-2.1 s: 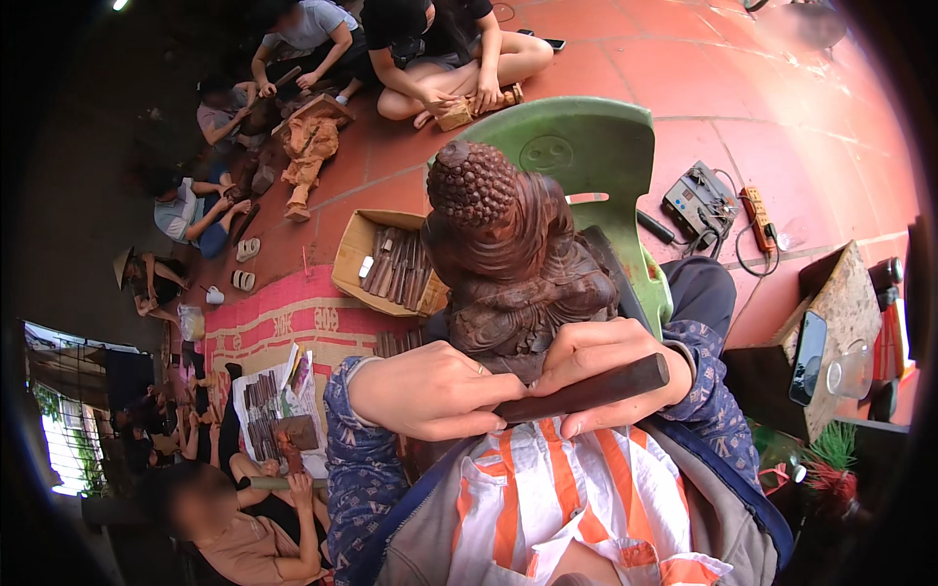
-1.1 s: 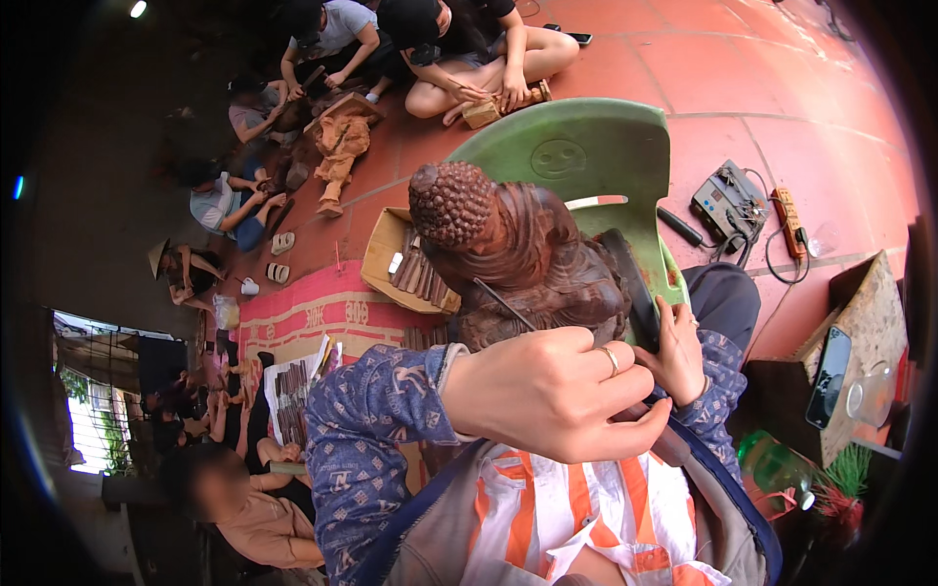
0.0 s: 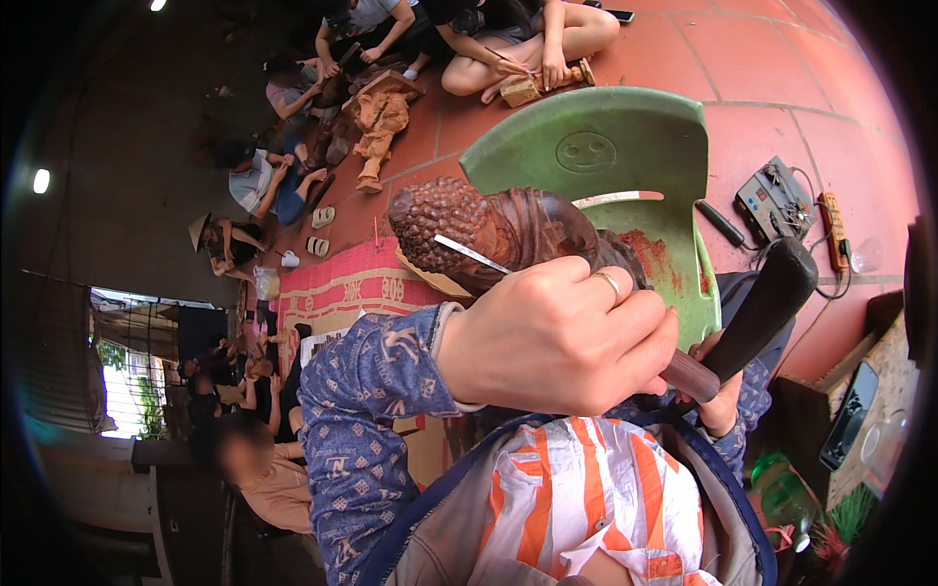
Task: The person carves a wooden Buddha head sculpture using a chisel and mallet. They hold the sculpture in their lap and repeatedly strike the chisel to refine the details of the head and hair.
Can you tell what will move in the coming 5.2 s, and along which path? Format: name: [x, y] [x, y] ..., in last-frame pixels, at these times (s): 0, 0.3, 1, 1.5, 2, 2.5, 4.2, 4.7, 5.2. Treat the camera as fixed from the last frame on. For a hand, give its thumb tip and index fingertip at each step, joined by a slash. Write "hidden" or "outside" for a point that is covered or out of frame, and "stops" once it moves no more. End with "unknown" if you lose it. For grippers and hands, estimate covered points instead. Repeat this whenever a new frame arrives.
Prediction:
wood-handled chisel: [586, 311] [586, 308] [570, 285] [568, 284] [600, 310] [626, 322] [565, 324] [559, 311] [559, 323]
dark wooden mallet: [755, 319] [752, 320] [739, 331] [729, 328] [786, 361] [829, 429] [717, 463] [696, 445] [676, 425]
left hand: [642, 374]/[658, 315] [649, 371]/[666, 306] [626, 332]/[642, 280] [633, 329]/[647, 278] [668, 384]/[694, 311] [685, 405]/[700, 325] [596, 412]/[610, 378] [591, 381]/[604, 355] [593, 401]/[606, 372]
right hand: [687, 383]/[696, 351] [677, 385]/[688, 358] [650, 375]/[669, 349] [643, 359]/[649, 349] [676, 354]/[686, 349] [696, 374]/[739, 368] [672, 380]/[711, 376] [665, 356]/[702, 358] [663, 328]/[698, 339]

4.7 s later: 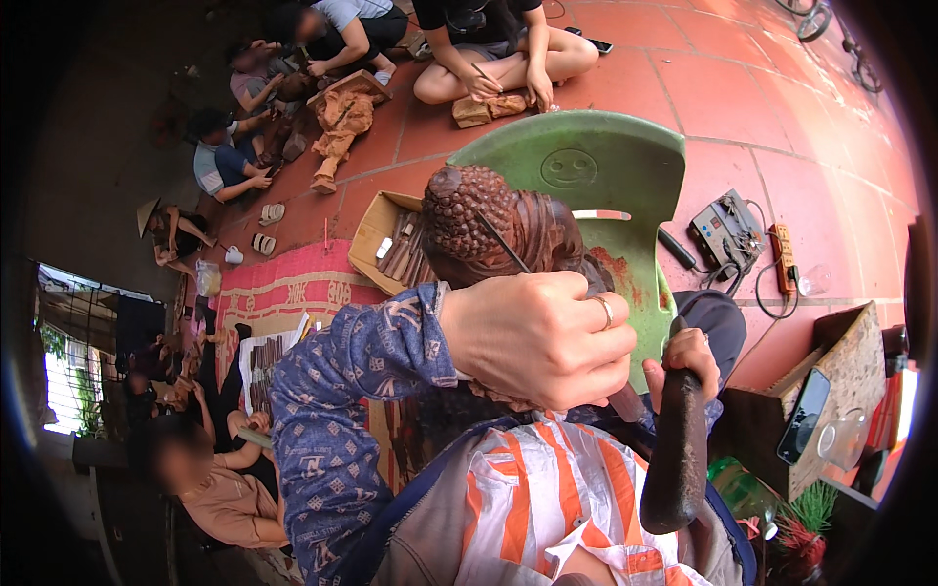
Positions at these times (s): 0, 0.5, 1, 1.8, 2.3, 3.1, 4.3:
wood-handled chisel: [557, 311] [559, 321] [560, 323] [563, 349] [564, 345] [566, 360] [596, 350]
dark wooden mallet: [677, 437] [655, 421] [656, 428] [708, 470] [675, 480] [687, 492] [712, 466]
left hand: [584, 378]/[603, 351] [589, 396]/[608, 366] [590, 403]/[609, 368] [588, 444]/[604, 404] [593, 442]/[606, 393] [602, 486]/[612, 407] [639, 451]/[647, 393]
right hand: [639, 360]/[674, 362] [636, 335]/[669, 346] [635, 341]/[667, 353] [650, 402]/[692, 386] [657, 388]/[695, 391] [679, 387]/[711, 402] [675, 371]/[703, 382]

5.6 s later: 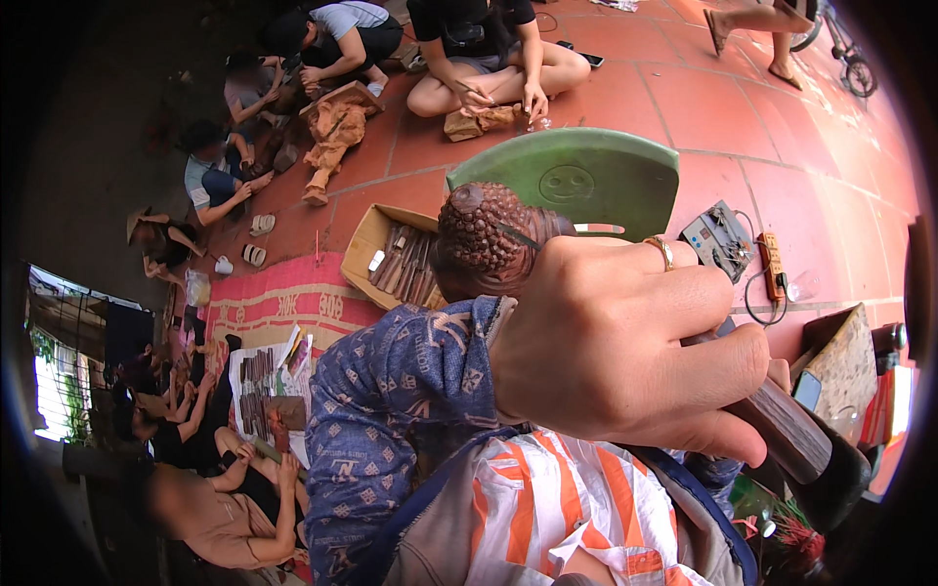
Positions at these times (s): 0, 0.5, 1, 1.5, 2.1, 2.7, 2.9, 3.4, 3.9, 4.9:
wood-handled chisel: [689, 352] [644, 343] [600, 313] [592, 299] [577, 291] [625, 310] [627, 308] [642, 308] [646, 310] [699, 255]
dark wooden mallet: [828, 476] [788, 424] [731, 374] [722, 364] [695, 330] [756, 360] [764, 369] [794, 391] [791, 369] [789, 324]
left hand: [725, 445]/[720, 354] [687, 387]/[709, 366] [657, 364]/[668, 320] [659, 350]/[658, 307] [634, 332]/[640, 300] [679, 367]/[692, 314] [685, 367]/[697, 316] [696, 372]/[707, 315] [704, 356]/[717, 317] [724, 299]/[733, 231]
right hand: [717, 370]/[739, 378] [702, 365]/[719, 371] [636, 376]/[646, 350] [631, 375]/[640, 342] [614, 363]/[621, 369] [646, 376]/[659, 338] [657, 356]/[673, 361] [686, 367]/[693, 360] [697, 348]/[697, 356] [712, 338]/[721, 315]

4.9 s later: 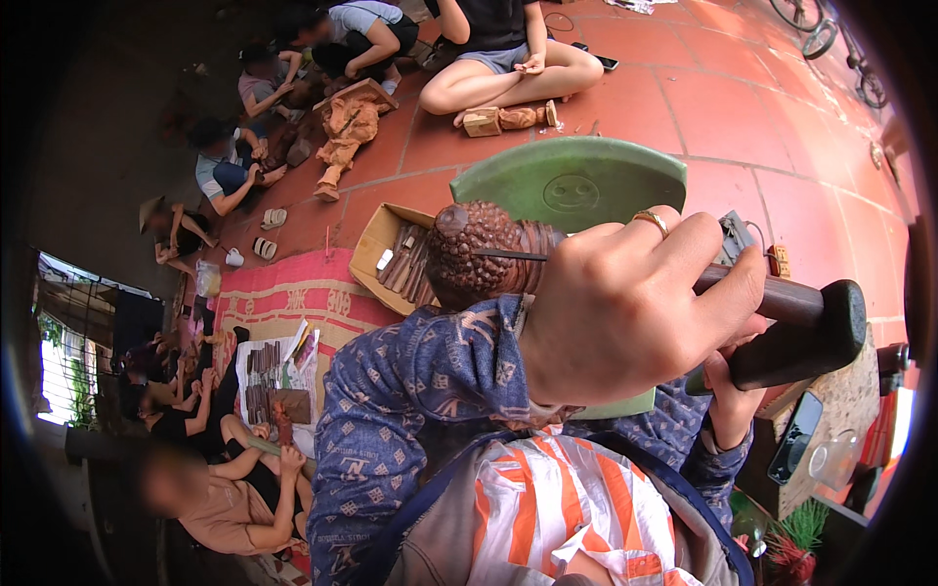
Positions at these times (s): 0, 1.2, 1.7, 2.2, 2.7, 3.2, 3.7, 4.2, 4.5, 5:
wood-handled chisel: [696, 281] [702, 258] [669, 325] [707, 306] [711, 345] [646, 336] [656, 357] [607, 392] [607, 389] [610, 411]
dark wooden mallet: [791, 349] [815, 326] [837, 367] [832, 377] [875, 452] [847, 427] [776, 365] [725, 355] [723, 404] [718, 404]
left hand: [720, 328]/[734, 259] [740, 309]/[755, 238] [728, 381]/[752, 319] [744, 359]/[765, 281] [744, 434]/[798, 335] [693, 404]/[737, 370] [687, 395]/[721, 345] [617, 418]/[641, 371] [620, 419]/[649, 373] [621, 441]/[658, 397]
right hand: [711, 357]/[723, 334] [746, 339]/[755, 319] [749, 361]/[746, 324] [736, 359]/[756, 317] [798, 375]/[824, 324] [771, 386]/[789, 387] [692, 373]/[697, 371] [654, 385]/[670, 384] [649, 397]/[665, 395] [639, 398]/[660, 401]

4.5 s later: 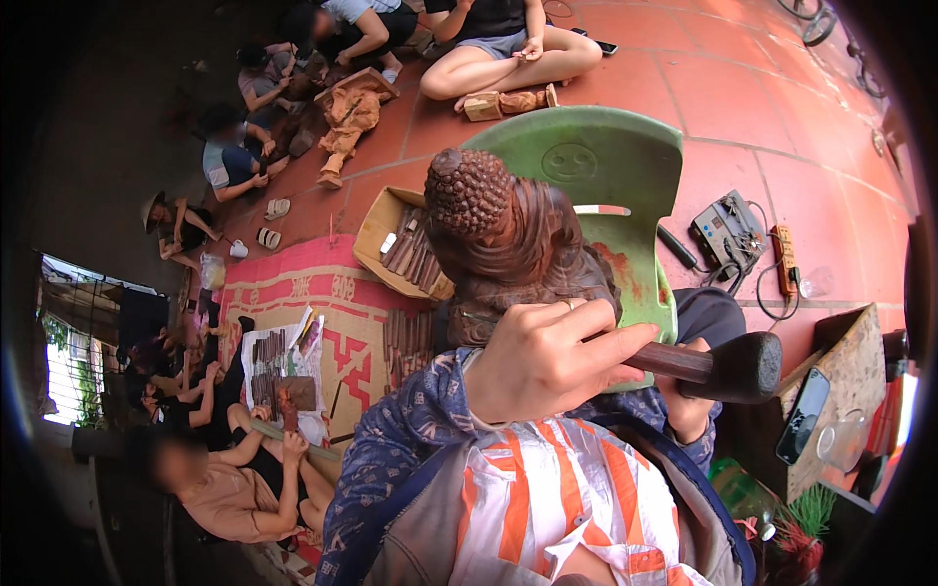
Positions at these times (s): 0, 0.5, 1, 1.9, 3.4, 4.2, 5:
wood-handled chisel: [608, 349] [612, 370] [493, 291] [404, 333] [390, 360] [391, 350] [376, 359]
dark wooden mallet: [728, 372] [723, 372] [649, 299] [639, 257] stops
dark wooden Buddha statue: [516, 261] [516, 261] [516, 261] [516, 261] [516, 295] stops
left hand: [623, 381]/[650, 329] [625, 403]/[660, 352] [503, 353]/[488, 263] [482, 352]/[444, 314] [457, 280]/[383, 269] [465, 238]/[409, 243] [445, 263]/[375, 251]
right hand: [653, 367]/[669, 365] [643, 369]/[664, 372] [635, 355]/[656, 322] [594, 365]/[603, 334] [463, 237]/[464, 170] stops

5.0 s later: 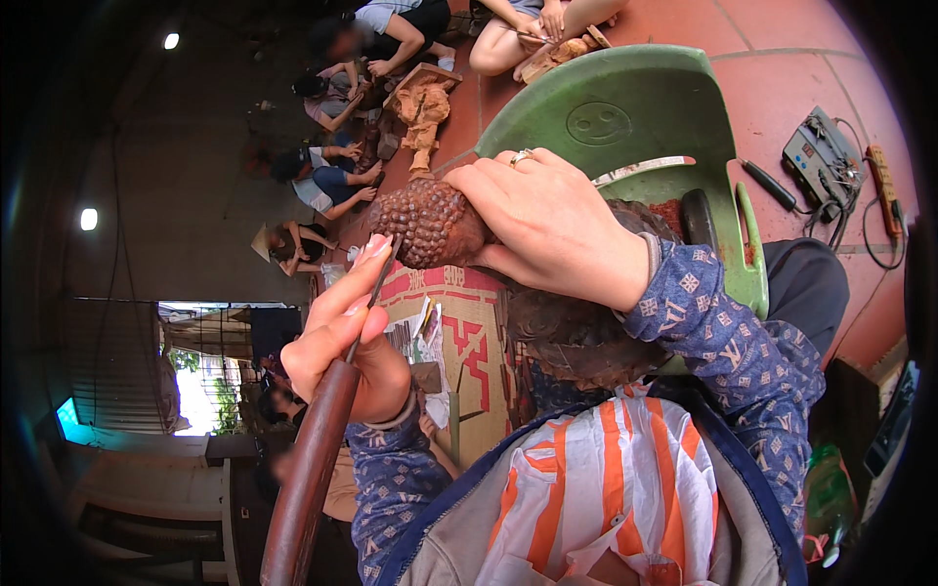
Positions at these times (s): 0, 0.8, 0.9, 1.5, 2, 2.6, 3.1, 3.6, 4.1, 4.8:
wood-handled chisel: [334, 396] [321, 389] [324, 388] [254, 315] [256, 322] [202, 295] [239, 298] [252, 294] [256, 320] [290, 271]
left hand: [381, 315]/[338, 310] [378, 307]/[337, 304] [381, 297]/[341, 300] [368, 257]/[343, 255] [380, 250]/[360, 249] [255, 280]/[251, 266] [343, 256]/[316, 251] [385, 247]/[366, 239] [396, 250]/[389, 242] [360, 325]/[354, 305]
right hand: [486, 244]/[459, 186] [485, 238]/[464, 187] [486, 237]/[465, 187] [482, 247]/[461, 190] [483, 246]/[463, 190] [483, 247]/[462, 190] [489, 239]/[472, 191] [483, 245]/[464, 186] [480, 245]/[465, 184] [485, 284]/[465, 172]

